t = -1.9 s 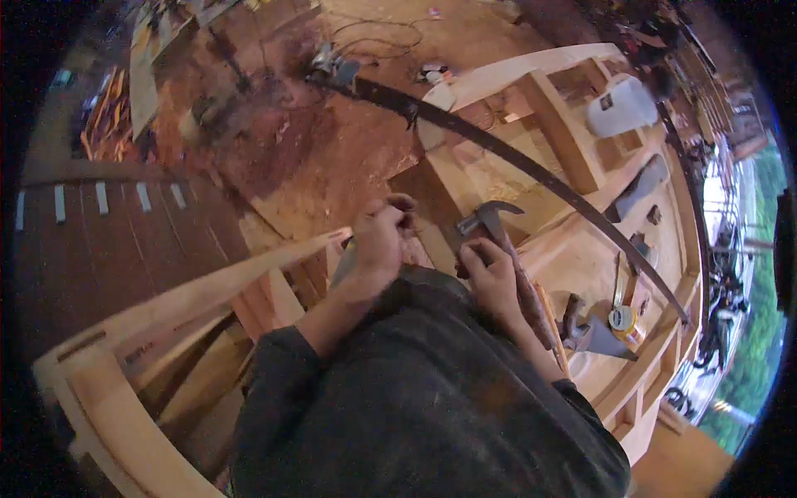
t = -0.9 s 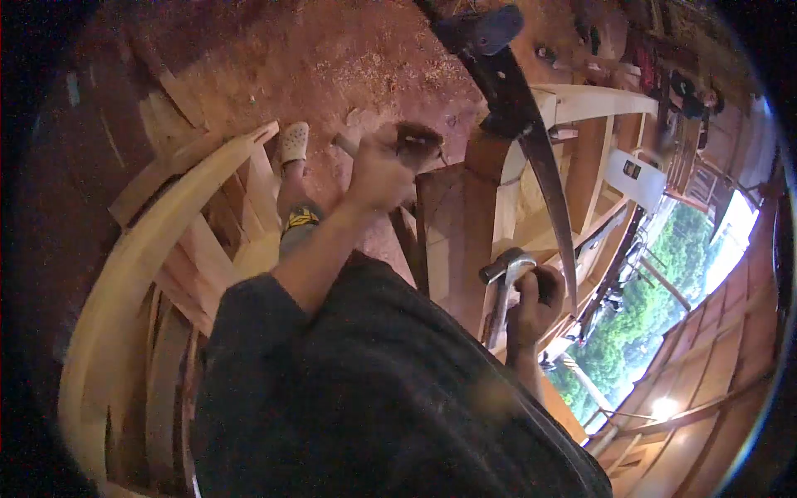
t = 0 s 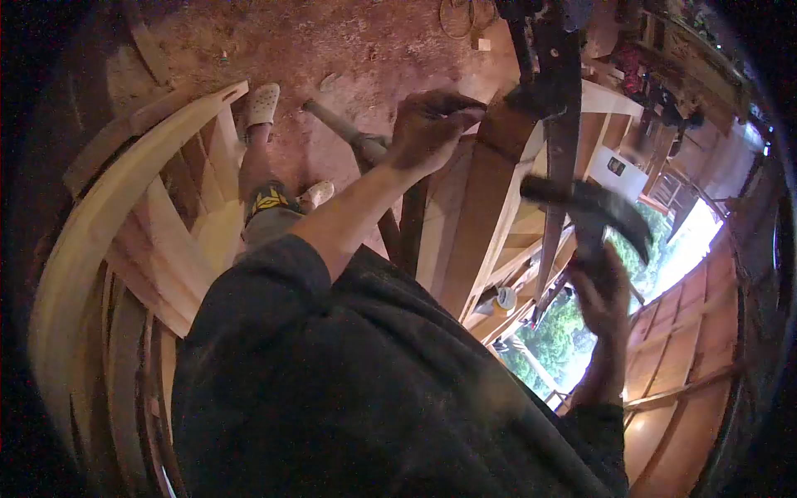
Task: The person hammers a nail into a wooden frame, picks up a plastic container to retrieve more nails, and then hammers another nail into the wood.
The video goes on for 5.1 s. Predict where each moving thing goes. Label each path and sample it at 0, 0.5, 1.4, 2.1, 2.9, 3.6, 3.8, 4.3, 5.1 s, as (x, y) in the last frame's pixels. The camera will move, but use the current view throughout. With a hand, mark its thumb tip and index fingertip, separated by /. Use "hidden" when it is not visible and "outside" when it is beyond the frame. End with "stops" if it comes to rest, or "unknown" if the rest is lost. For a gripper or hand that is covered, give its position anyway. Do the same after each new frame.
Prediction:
claw hammer: (589, 237) (509, 50) (499, 25) (526, 89) (543, 90) (489, 34) (489, 59) (495, 62) (491, 47)
right hand: (574, 271)/(585, 238) (583, 92)/(548, 52) (583, 79)/(566, 65) (534, 86)/(525, 64) (529, 86)/(521, 74) (551, 84)/(540, 62) (555, 83)/(546, 63) (582, 102)/(566, 80) (568, 97)/(525, 42)

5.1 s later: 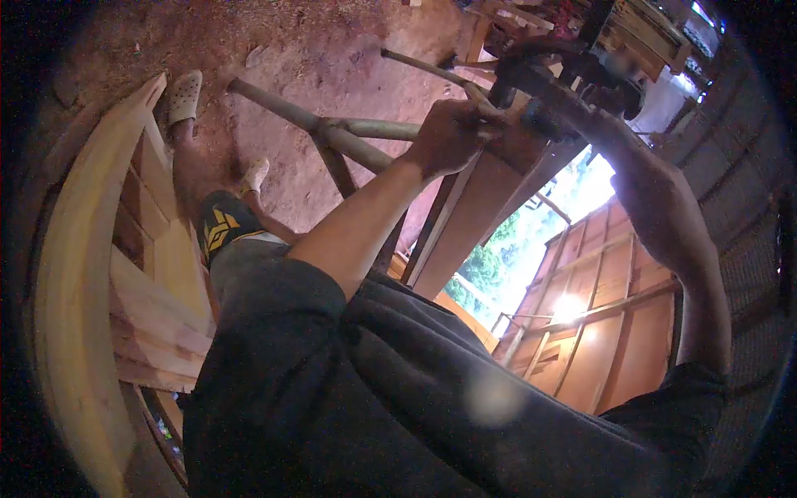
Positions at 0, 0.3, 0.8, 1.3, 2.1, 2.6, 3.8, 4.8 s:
claw hammer: (560, 102) (556, 121) (571, 114) (581, 91) (562, 62) (570, 112) (592, 64) (588, 120)
left hand: (495, 130)/(500, 121) (487, 127)/(488, 123) (500, 125)/(501, 122) (506, 133)/(505, 128) (502, 126)/(487, 122) (503, 134)/(505, 121) (500, 129)/(486, 119) (467, 196)/(460, 182)
right hand: (619, 177)/(601, 121) (611, 182)/(596, 136) (618, 191)/(605, 144) (620, 178)/(614, 115) (614, 151)/(591, 82) (621, 171)/(589, 102) (637, 182)/(629, 109) (633, 189)/(620, 127)

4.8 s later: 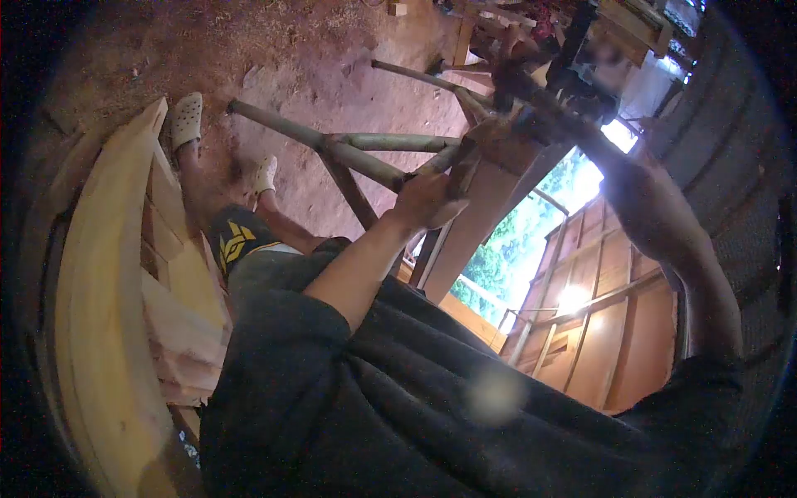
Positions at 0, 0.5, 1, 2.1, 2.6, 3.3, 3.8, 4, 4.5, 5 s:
claw hammer: (563, 120) (577, 42) (559, 145) (586, 56) (564, 139) (562, 146) (573, 72) (539, 167) (547, 175) (553, 160)
right hand: (608, 175)/(591, 123) (621, 148)/(618, 81) (600, 198)/(576, 154) (612, 153)/(608, 99) (595, 195)/(576, 143) (588, 199)/(567, 161) (607, 175)/(600, 149) (591, 192)/(559, 155) (588, 197)/(565, 162) (580, 201)/(567, 155)

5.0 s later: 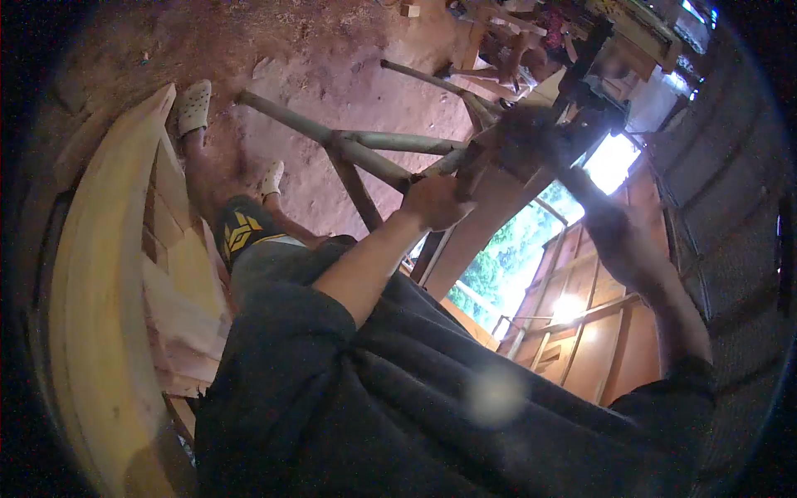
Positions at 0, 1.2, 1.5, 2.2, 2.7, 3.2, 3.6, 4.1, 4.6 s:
claw hammer: (563, 172) (639, 92) (538, 234) (489, 336) (463, 297) (481, 275) (481, 275) (480, 254) (479, 256)
left hand: (470, 200)/(464, 186) (469, 199)/(463, 187) (472, 201)/(469, 182) (415, 170)/(405, 166) (522, 161)/(511, 148) (514, 158)/(503, 155) (516, 158)/(497, 149) (463, 21)/(430, 2) unknown
right hand: (587, 213)/(577, 168) (624, 191)/(632, 142) (574, 270)/(566, 235) (486, 320)/(485, 323) (475, 284)/(476, 282) (485, 262)/(496, 249) (484, 259)/(499, 244) (487, 239)/(490, 237) (498, 219)/(490, 239)

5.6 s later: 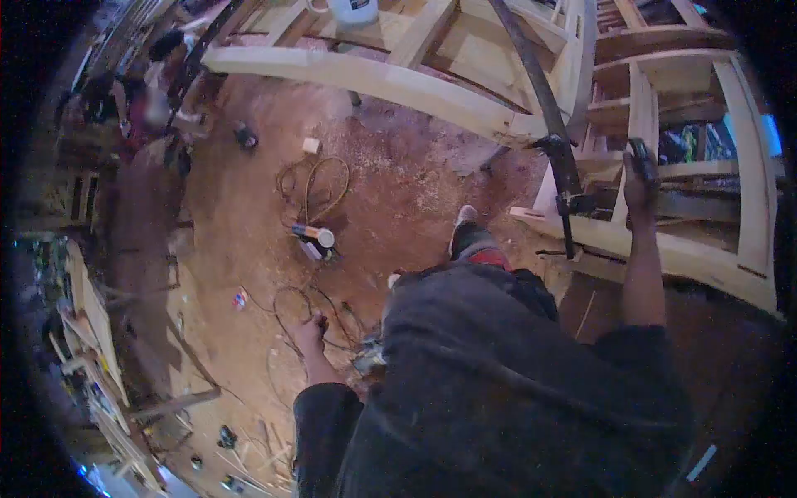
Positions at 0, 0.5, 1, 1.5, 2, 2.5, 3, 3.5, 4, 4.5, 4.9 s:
claw hammer: (643, 174) (589, 114) (540, 70) (542, 80) (540, 83) (539, 67) (534, 23) (243, 47) (205, 86) (196, 60) (212, 46)
metal nail: hidden hidden hidden hidden hidden outside (336, 21) (224, 74) (190, 91) (189, 109) (197, 79)
left hand: (322, 307)/(324, 311) (315, 159)/(314, 171) outside outside outside outside (327, 19)/(325, 35) (221, 78)/(221, 88) (186, 93)/(191, 92) (183, 111)/(185, 109) (192, 76)/(197, 80)
right hand: (630, 154)/(631, 140) (585, 95)/(586, 91) (537, 58)/(538, 62) (542, 64)/(538, 70) (543, 73)/(540, 75) (528, 61)/(535, 59) (515, 17)/(526, 16) (232, 64)/(240, 56) (201, 91)/(203, 89) (189, 67)/(194, 64) (200, 60)/(203, 57)

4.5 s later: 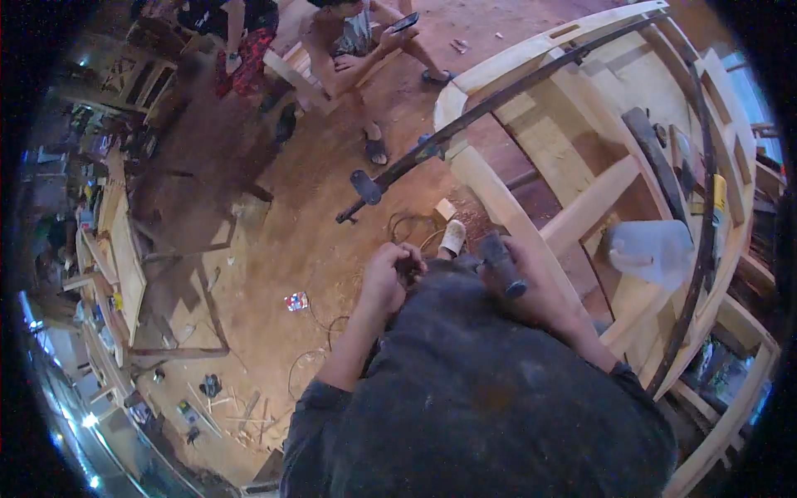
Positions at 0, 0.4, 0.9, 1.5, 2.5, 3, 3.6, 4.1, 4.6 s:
claw hammer: (503, 268) (526, 242) (525, 258) (579, 347) (598, 365) (584, 365) (596, 363) (586, 363) (594, 361)
metal nail: (421, 259) (459, 234) (462, 216) (496, 233) (548, 260) (533, 261) hidden hidden hidden
left hand: (405, 247)/(414, 252) (451, 217)/(456, 229) (466, 212)/(467, 221) (450, 230)/(447, 239) (562, 228)/(559, 237) (527, 263)/(527, 256) (586, 201)/(584, 216) (675, 267)/(666, 258) (605, 236)/(604, 231)
right hand: (488, 270)/(491, 256) (498, 247)/(497, 231) (495, 249)/(510, 234) (574, 335)/(585, 336) (611, 365)/(612, 353) (601, 366)/(596, 351) (612, 356)/(609, 354) (601, 354)/(598, 355) (603, 348)/(611, 357)

